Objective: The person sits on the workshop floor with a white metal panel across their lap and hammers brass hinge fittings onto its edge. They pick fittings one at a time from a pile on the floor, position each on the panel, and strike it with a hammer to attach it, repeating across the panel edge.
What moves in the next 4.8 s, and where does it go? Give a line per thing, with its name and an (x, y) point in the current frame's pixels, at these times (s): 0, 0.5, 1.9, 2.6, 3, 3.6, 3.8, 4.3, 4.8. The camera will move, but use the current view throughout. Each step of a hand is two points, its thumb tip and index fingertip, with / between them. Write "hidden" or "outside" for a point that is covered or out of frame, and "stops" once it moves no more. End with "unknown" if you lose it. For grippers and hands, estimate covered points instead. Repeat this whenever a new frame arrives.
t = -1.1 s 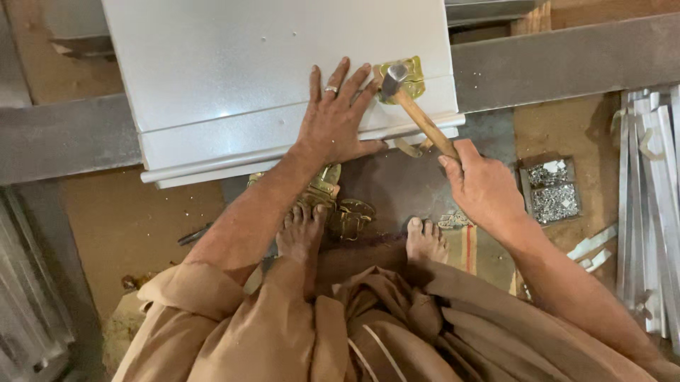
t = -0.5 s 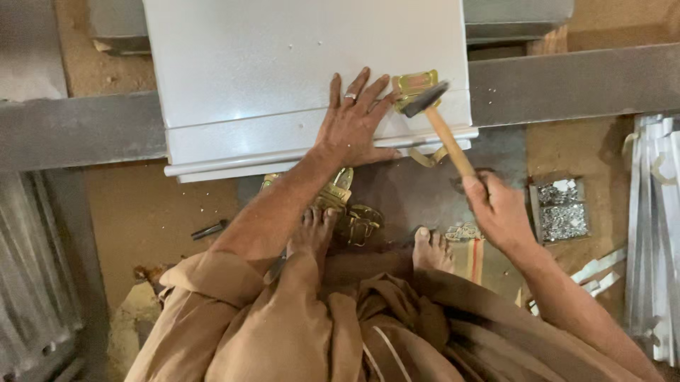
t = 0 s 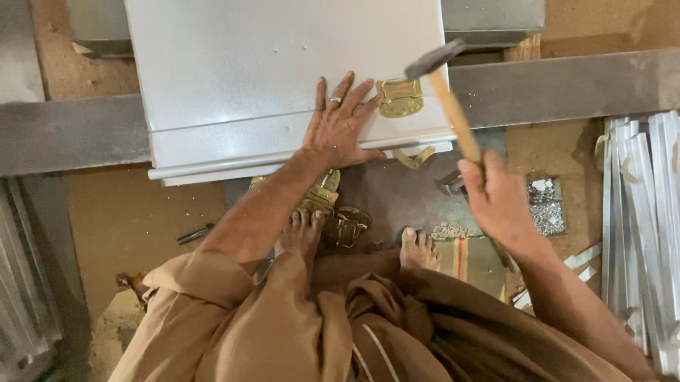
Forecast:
wooden-handled hammer: (455, 112) (501, 97) (401, 253) (401, 253) (401, 253) (415, 247) (420, 250) (439, 136) (450, 133)
white metal panel: (291, 83) (291, 83) (303, 67) (270, 53) (282, 92) (283, 100) stops
left hand: (381, 162)/(377, 95) (383, 164)/(380, 95) (369, 156)/(409, 125) (366, 119)/(445, 67) (357, 157)/(404, 134) (358, 172)/(386, 158) (355, 192)/(385, 161) (396, 173)/(384, 121) (396, 172)/(385, 122)
right hand: (468, 167)/(480, 174) (488, 175)/(493, 190) (440, 243)/(438, 241) (403, 121)/(411, 93) (426, 190)/(428, 188) (438, 262)/(455, 256) (442, 263)/(443, 260) (458, 174)/(473, 173) (466, 174)/(479, 171)

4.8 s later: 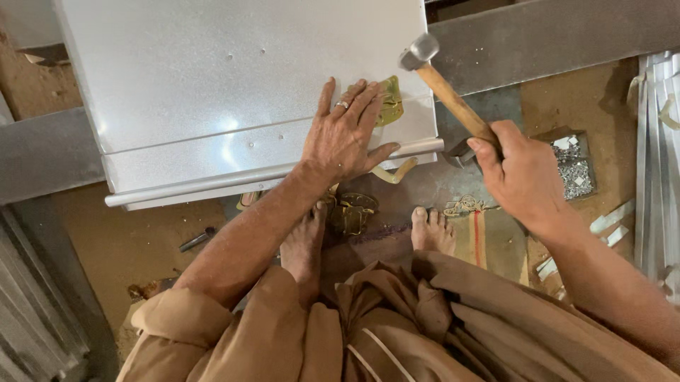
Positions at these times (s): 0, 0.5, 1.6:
wooden-handled hammer: (452, 98) (464, 92) (439, 109)
right hand: (474, 144)/(490, 138) (493, 144)/(477, 165) (488, 151)/(505, 149)

